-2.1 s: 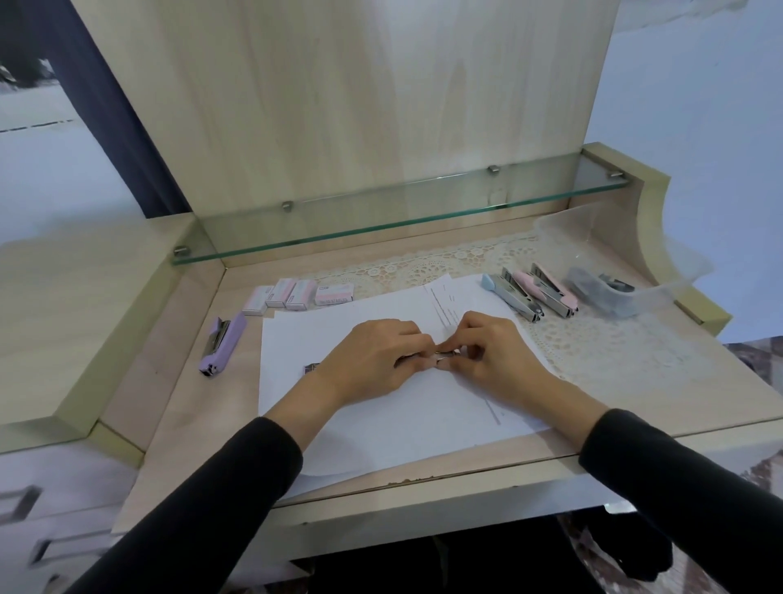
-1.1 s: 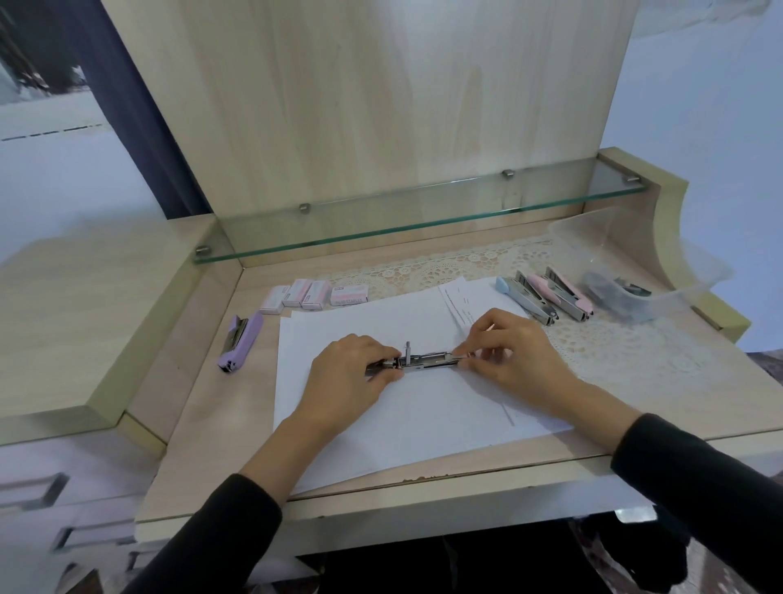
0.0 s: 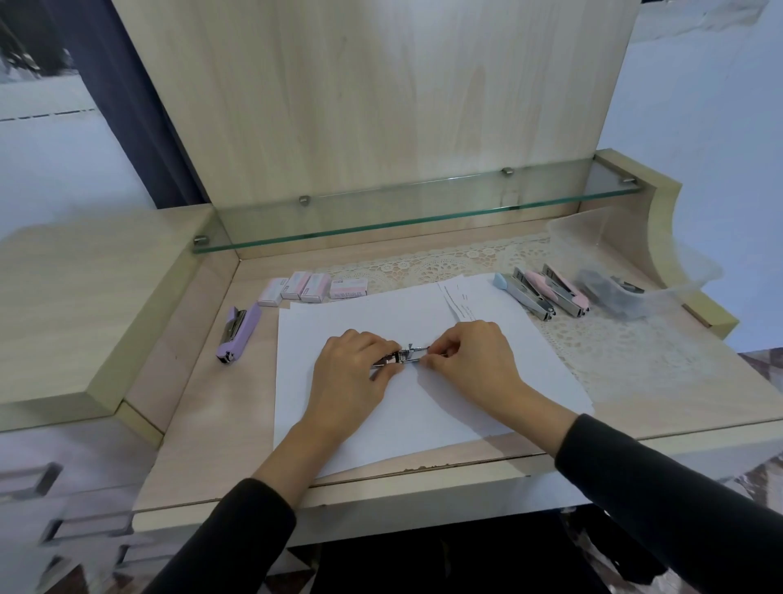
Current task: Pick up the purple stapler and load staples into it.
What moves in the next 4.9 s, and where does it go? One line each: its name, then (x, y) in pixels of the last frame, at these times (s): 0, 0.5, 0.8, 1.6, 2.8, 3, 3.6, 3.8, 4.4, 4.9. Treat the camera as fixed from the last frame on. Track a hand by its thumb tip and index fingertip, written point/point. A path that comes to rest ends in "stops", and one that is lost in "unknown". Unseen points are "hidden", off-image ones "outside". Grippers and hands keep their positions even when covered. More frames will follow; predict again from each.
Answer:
small pink staple box: (347, 288) (347, 288) (347, 288) (347, 288) (347, 288) (347, 288) (347, 288) (347, 288) (349, 288) (386, 310)
left hand: (397, 364)/(394, 349) (397, 366)/(393, 350) (397, 364)/(394, 351) (395, 365)/(393, 352) (396, 366)/(392, 357) (396, 366)/(392, 357) (400, 358)/(396, 355) (399, 339)/(400, 340) (344, 288)/(346, 267) (384, 308)/(389, 283)
right hand: (421, 351)/(428, 353) (424, 347)/(432, 354) (443, 342)/(450, 348) (415, 348)/(419, 354) (644, 225)/(614, 226) (638, 244)/(610, 240) (470, 314)/(465, 299) (440, 353)/(434, 328) (440, 351)/(431, 343) (425, 305)/(423, 293)

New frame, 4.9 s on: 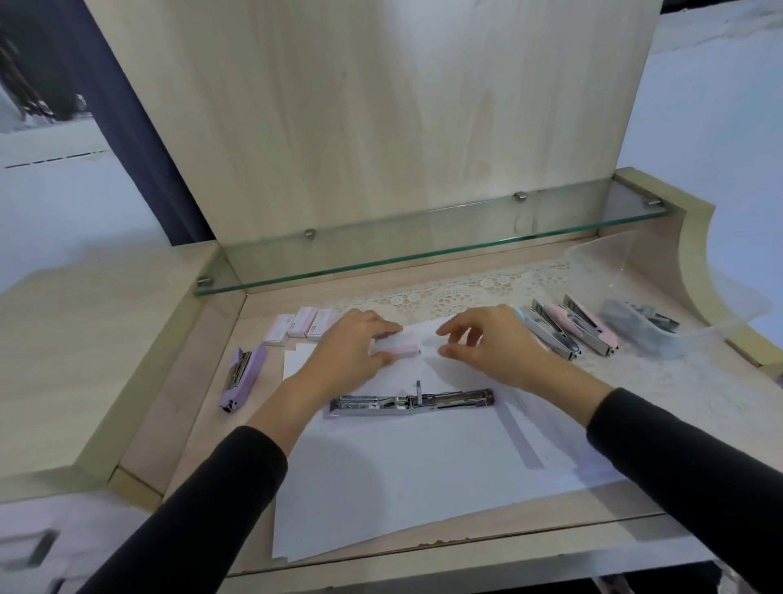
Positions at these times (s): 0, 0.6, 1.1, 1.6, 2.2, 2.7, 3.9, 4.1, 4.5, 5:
left hand: (394, 348)/(398, 320) (398, 355)/(378, 348) (405, 365)/(390, 323) (399, 365)/(395, 334) (392, 369)/(388, 340) (389, 368)/(383, 343) stops
right hand: (438, 347)/(435, 332) (416, 355)/(409, 333) (406, 360)/(405, 328) (408, 365)/(407, 334) (413, 366)/(401, 344) (416, 344)/(425, 346) (411, 359)/(420, 361) (412, 359)/(415, 362) (405, 353)/(404, 342) (413, 360)/(413, 352)

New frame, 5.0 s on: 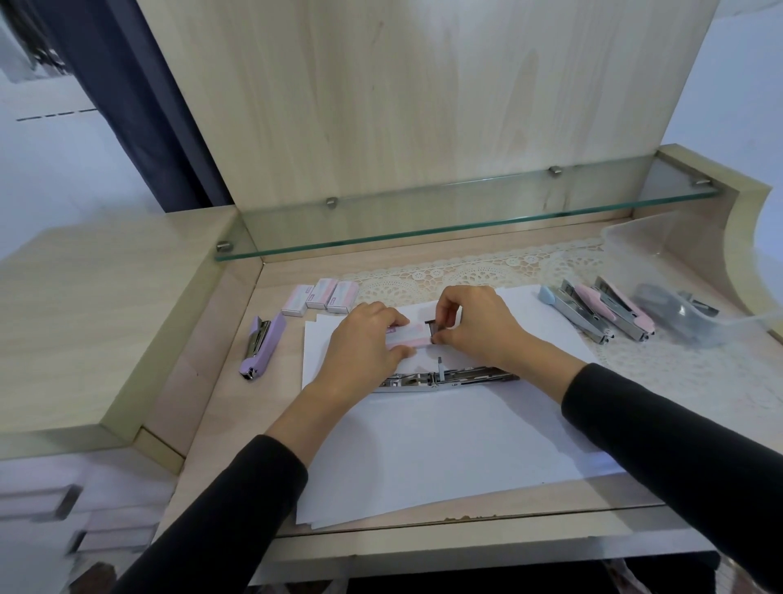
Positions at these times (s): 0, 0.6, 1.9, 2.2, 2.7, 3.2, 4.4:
small pink staple box: (410, 334) (410, 330) (401, 332) (399, 331) (384, 295) stops
small strip of staples: (434, 332) (450, 301) hidden hidden (467, 308) (470, 322) (456, 383)
left hand: (412, 342)/(404, 316) (410, 335)/(404, 309) (408, 340)/(400, 313) (407, 337)/(399, 309) (387, 292)/(383, 270) (410, 306)/(419, 308) (440, 388)/(441, 376)
right hand: (437, 336)/(438, 327) (452, 298)/(462, 292) (428, 325)/(417, 322) (425, 324)/(416, 317) (449, 324)/(444, 319) (477, 324)/(466, 321) (463, 388)/(455, 375)

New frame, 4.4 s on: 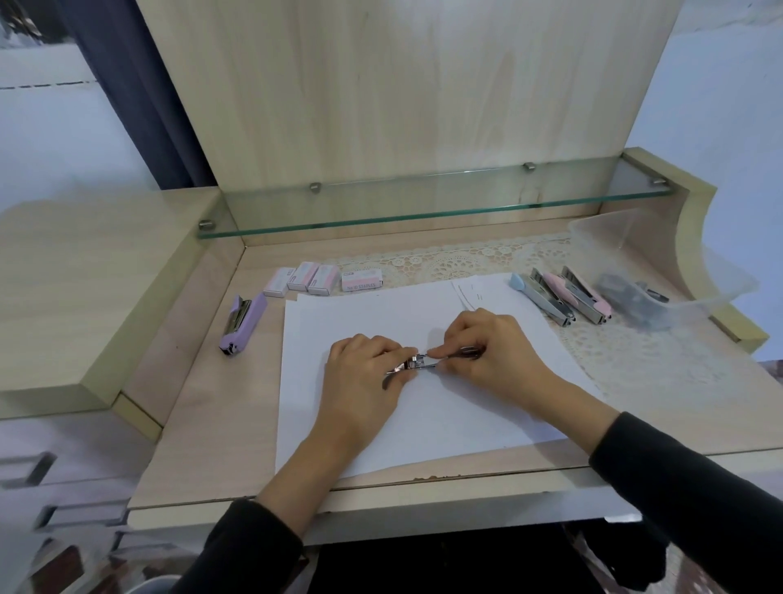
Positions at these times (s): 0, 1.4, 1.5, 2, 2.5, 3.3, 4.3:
light purple metal stapler: (412, 363) (417, 361) (417, 361) (413, 362) (408, 361) (400, 360) (438, 340)
left hand: (414, 363)/(415, 353) (413, 362)/(413, 354) (413, 362)/(413, 353) (400, 360)/(413, 339) (396, 365)/(423, 348) (348, 364)/(350, 345) (446, 349)/(422, 328)
right hand: (436, 364)/(429, 351) (473, 363)/(474, 350) (469, 361)/(465, 345) (458, 363)/(455, 348) (457, 364)/(453, 351) (455, 365)/(454, 353) (492, 334)/(478, 334)

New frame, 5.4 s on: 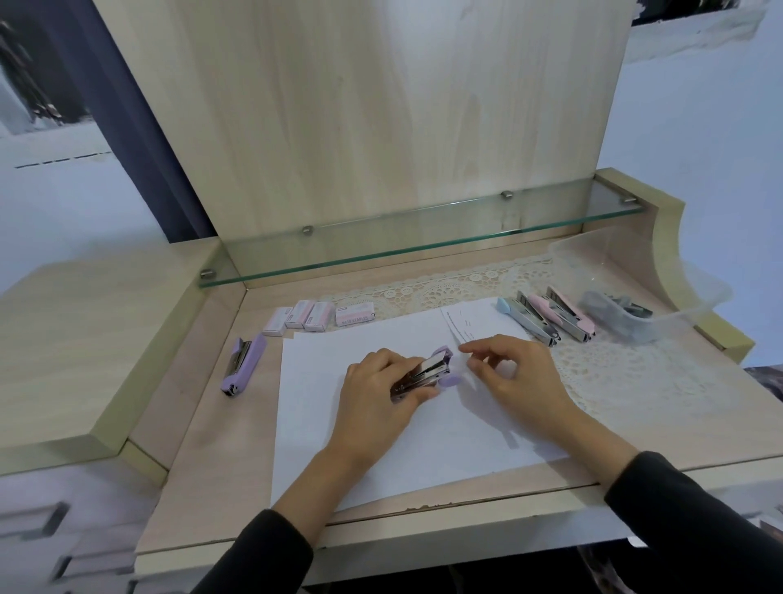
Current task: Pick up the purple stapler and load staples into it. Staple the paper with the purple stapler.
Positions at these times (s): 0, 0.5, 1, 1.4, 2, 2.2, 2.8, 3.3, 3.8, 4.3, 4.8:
light purple metal stapler: (426, 374) (448, 367) (489, 349) (579, 328) (543, 314) (521, 310) (522, 302) (519, 308) (516, 312) stops
white paper with folded edge: (391, 414) (391, 414) (391, 414) (391, 414) (406, 410) (410, 397) (402, 383) stops
left hand: (443, 386)/(427, 361) (440, 362)/(443, 337) (465, 325)/(468, 295) (475, 305)/(469, 295) (460, 317)/(460, 310) (469, 290)/(473, 284) (467, 265)/(477, 257) (477, 268)/(485, 265) (481, 274)/(489, 271) stops
right hand: (470, 359)/(456, 349) (457, 353)/(463, 338) (495, 308)/(466, 312) (549, 301)/(541, 321) (512, 297)/(508, 303) (492, 297)/(492, 292) (491, 296)/(489, 289) (486, 314)/(490, 301) (487, 322)/(536, 318) (489, 324)/(529, 317) (486, 333)/(511, 326)

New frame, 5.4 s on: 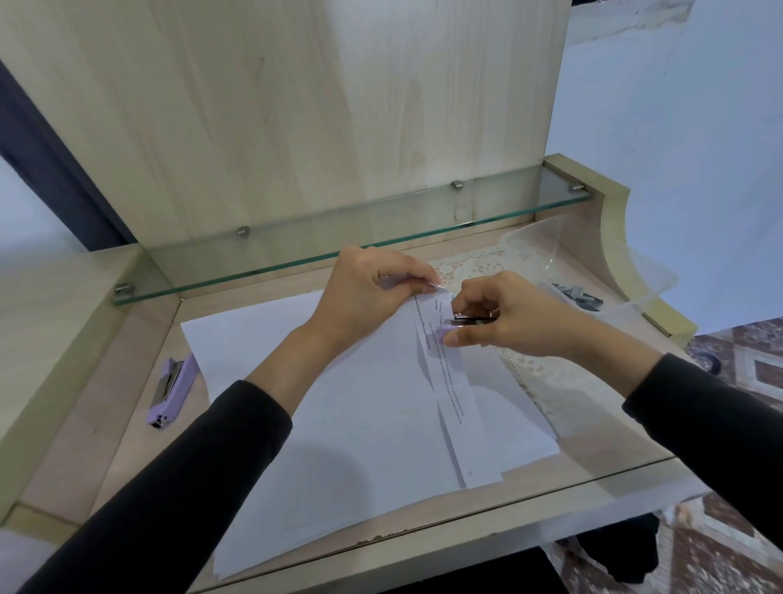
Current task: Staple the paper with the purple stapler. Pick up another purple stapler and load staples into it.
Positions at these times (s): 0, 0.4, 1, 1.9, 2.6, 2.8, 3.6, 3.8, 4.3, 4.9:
light purple metal stapler: (465, 327) (461, 326) (482, 312) (459, 345) (454, 328) stops
purple stapler: (172, 391) (172, 391) (172, 391) (172, 391) (172, 391) (172, 391) (171, 381) (176, 376) (193, 352) (364, 379)
white paper with folded edge: (339, 407) (341, 407) (330, 408) (332, 426) (339, 434) stops
left hand: (424, 278)/(431, 275) (425, 279)/(432, 276) (412, 275)/(418, 271) (434, 373)/(414, 320) (441, 375)/(413, 333) (420, 368)/(404, 338) (188, 365)/(156, 402) (181, 367)/(159, 397) (211, 339)/(192, 372) (385, 404)/(378, 354)
right hand: (435, 337)/(459, 327) (435, 334)/(464, 325) (460, 313)/(460, 312) (450, 336)/(483, 357) (441, 341)/(433, 316) (438, 362)/(429, 356) (437, 373)/(423, 351) (436, 375)/(424, 351) (436, 379)/(425, 358) (415, 377)/(397, 354)

